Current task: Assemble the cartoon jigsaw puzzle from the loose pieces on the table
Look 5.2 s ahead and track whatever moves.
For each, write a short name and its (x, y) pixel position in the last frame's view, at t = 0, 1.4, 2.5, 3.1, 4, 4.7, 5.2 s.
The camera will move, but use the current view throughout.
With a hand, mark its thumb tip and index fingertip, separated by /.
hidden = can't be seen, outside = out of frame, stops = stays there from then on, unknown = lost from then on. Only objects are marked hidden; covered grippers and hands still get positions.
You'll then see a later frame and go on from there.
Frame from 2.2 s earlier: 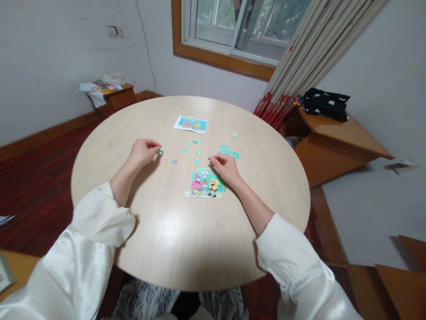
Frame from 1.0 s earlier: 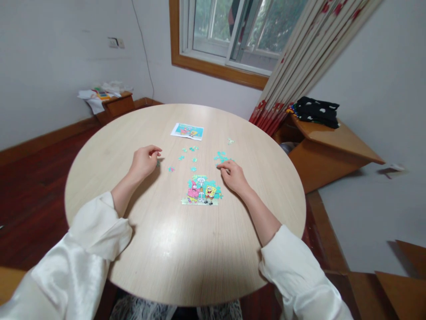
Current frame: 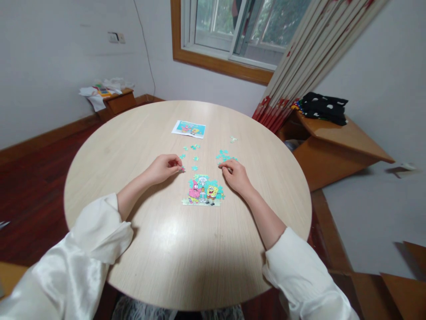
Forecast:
pink and teal puzzle piece: (182, 168) (188, 186) stops
left hand: (183, 168)/(181, 170) (186, 186)/(184, 188) (150, 148)/(153, 150) (159, 155)/(159, 155) (164, 158)/(167, 159) stops
right hand: (224, 168)/(217, 169) (223, 168)/(217, 169) (241, 161)/(233, 159) (235, 166)/(228, 163) (222, 170)/(219, 168) (221, 172)/(222, 159) (221, 172)/(224, 159)

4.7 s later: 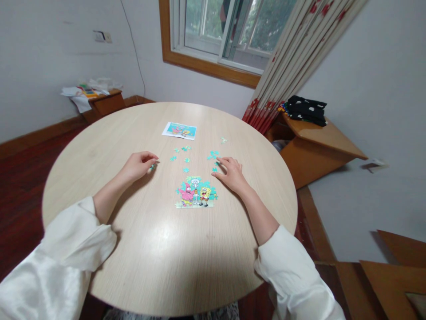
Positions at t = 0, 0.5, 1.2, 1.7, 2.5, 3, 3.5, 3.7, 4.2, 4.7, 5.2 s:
green and yellow puzzle piece: (176, 150) (176, 150) (176, 150) (176, 150) (177, 152) (202, 166) (204, 172) (205, 175) (204, 178) (200, 178) (199, 178)
left hand: (156, 160)/(158, 161) (154, 159)/(157, 161) (154, 159)/(156, 160) (155, 161)/(154, 163) (178, 153)/(177, 152) (204, 167)/(201, 164) (205, 177)/(205, 168) (199, 172)/(199, 170) (187, 186)/(184, 191) (188, 191)/(185, 194) (187, 191)/(184, 195)
right hand: (212, 173)/(213, 160) (213, 173)/(215, 160) (214, 172)/(221, 152) (215, 172)/(220, 152) (214, 172)/(219, 153) (213, 164)/(208, 159) (203, 173)/(203, 172) (205, 174)/(204, 173) (204, 175)/(200, 176) (202, 176)/(197, 177) (201, 177)/(196, 174)

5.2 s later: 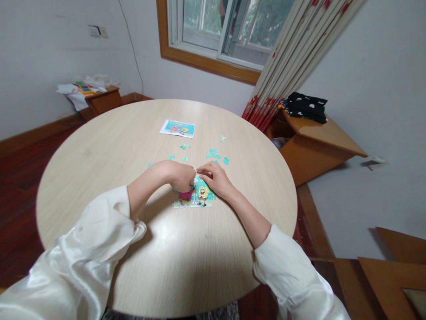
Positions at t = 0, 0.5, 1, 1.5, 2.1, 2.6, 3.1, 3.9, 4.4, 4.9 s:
teal and yellow puzzle piece: (186, 158) (186, 158) (186, 158) (187, 159) (190, 163) (190, 162) (185, 161) (203, 172) (207, 177) (205, 178)
right hand: (200, 175)/(195, 173) (208, 166)/(203, 165) (209, 166)/(204, 165) (208, 166)/(204, 165) (207, 166)/(203, 165) (207, 166)/(203, 165) (207, 167)/(203, 165) (205, 170)/(202, 166) (207, 175)/(206, 176) (206, 176)/(205, 178)

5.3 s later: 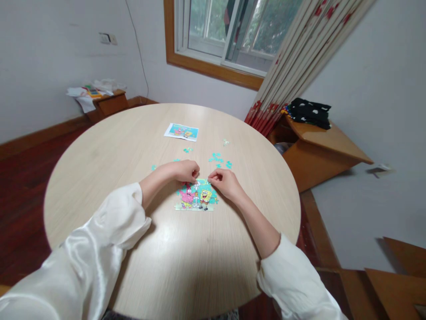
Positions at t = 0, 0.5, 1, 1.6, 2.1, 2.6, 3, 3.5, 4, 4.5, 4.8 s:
teal and green puzzle piece: (190, 149) (190, 149) (190, 149) (190, 149) (190, 149) (189, 149) (188, 152) (186, 156) (202, 166) (207, 170) (212, 176)
left hand: (193, 183)/(191, 182) (194, 183)/(191, 180) (179, 158)/(178, 159) (167, 153)/(169, 153) (173, 159)/(173, 158) (186, 156)/(190, 150) (190, 158)/(191, 154) (186, 157)/(189, 159) (201, 162)/(202, 155) (204, 162)/(206, 158) (189, 162)/(191, 164)
right hand: (208, 180)/(208, 181) (209, 177)/(209, 178) (209, 178)/(211, 179) (212, 175)/(214, 178) (211, 176)/(214, 178) (211, 177)/(212, 179) (210, 178)/(212, 179) (210, 177)/(212, 179) (211, 172)/(208, 171) (209, 173)/(205, 167) (210, 173)/(212, 170)

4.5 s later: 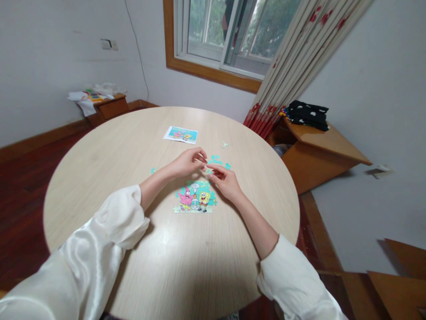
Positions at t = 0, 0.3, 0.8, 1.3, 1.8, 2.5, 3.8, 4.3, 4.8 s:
teal and green puzzle piece: (206, 172) (211, 178) (211, 182) (205, 182) (184, 181) stops
left hand: (203, 165)/(205, 160) (189, 164)/(190, 167) (167, 172)/(173, 175) (173, 173)/(178, 175) (179, 175)/(181, 178) (181, 181)/(182, 182) (180, 181)/(183, 183) (174, 175)/(184, 178) (175, 176)/(183, 181)
right hand: (208, 175)/(204, 169) (209, 175)/(211, 173) (210, 183)/(211, 179) (203, 179)/(203, 178) (185, 179)/(182, 179) (186, 181)/(183, 182) (188, 182)/(182, 183) (192, 174)/(188, 174) (197, 169)/(194, 169)

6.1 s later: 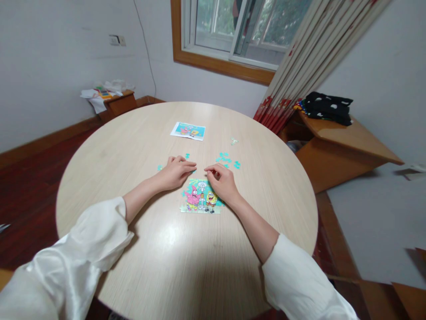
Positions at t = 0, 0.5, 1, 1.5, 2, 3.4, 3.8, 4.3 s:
turquoise puzzle piece: (192, 170) (188, 169) (186, 171) (188, 179) (188, 181) (189, 185) stops
left hand: (190, 172)/(197, 172) (186, 172)/(191, 170) (186, 174)/(185, 171) (189, 176)/(190, 179) (190, 177)/(189, 181) unknown

